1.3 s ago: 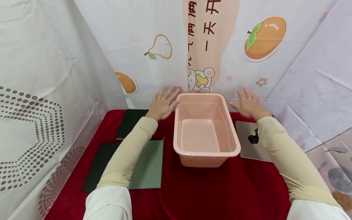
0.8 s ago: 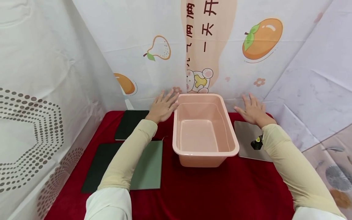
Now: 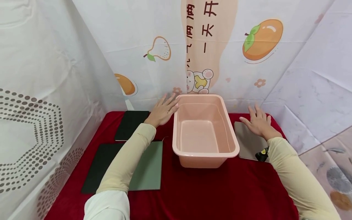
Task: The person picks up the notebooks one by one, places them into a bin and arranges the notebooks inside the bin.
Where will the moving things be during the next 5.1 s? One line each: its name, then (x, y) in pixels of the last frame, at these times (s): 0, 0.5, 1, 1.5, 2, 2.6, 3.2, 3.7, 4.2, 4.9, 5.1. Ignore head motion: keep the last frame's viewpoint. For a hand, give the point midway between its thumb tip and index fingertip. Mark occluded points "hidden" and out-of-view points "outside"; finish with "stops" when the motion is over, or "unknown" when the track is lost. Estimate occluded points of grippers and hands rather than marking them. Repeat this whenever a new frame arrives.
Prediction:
right hand: (245, 111) (248, 118) (252, 123) (255, 129) (259, 136) (263, 144) (264, 145) (265, 144) (263, 142) (262, 139) (262, 139)

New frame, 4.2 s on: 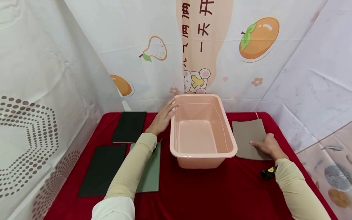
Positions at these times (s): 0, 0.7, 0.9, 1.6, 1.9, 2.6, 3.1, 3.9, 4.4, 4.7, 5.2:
gray-brown notebook: (250, 139) (250, 139) (250, 139) (250, 136) (251, 134) (253, 129) (254, 125) (256, 118) (257, 113) (256, 109) (255, 105)
right hand: (261, 141) (260, 138) (260, 138) (262, 133) (262, 131) (264, 126) (265, 122) (267, 114) (268, 107) (268, 103) (268, 99)

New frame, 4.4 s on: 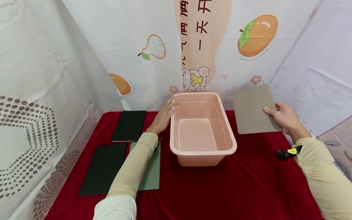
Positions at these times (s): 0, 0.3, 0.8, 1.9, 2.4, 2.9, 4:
gray-brown notebook: (256, 110) (255, 106) (254, 102) (243, 97) (236, 95) (227, 95) (212, 101)
right hand: (267, 105) (267, 101) (266, 96) (251, 91) (244, 90) (234, 90) (218, 97)

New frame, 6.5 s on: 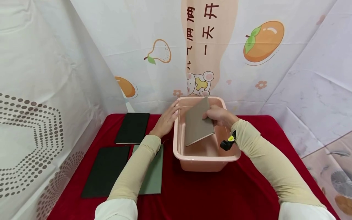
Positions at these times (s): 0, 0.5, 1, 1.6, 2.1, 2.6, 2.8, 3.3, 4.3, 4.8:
gray-brown notebook: (198, 122) (196, 122) (194, 123) (194, 127) (195, 129) (193, 130) (193, 131) (191, 132) (197, 134) (198, 134)
right hand: (202, 116) (199, 115) (195, 116) (196, 121) (196, 123) (194, 123) (193, 125) (192, 127) (204, 127) (206, 129)

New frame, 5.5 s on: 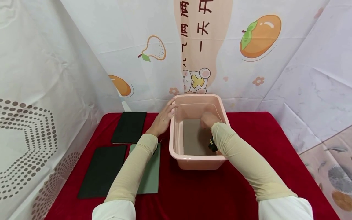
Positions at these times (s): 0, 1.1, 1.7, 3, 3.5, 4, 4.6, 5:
left hand: (174, 108) (175, 108) (176, 107) (176, 104) (174, 102) (173, 101) unknown
right hand: (206, 125) (196, 120) (196, 111) (197, 96) (202, 97) (211, 101) (217, 110) (219, 113)

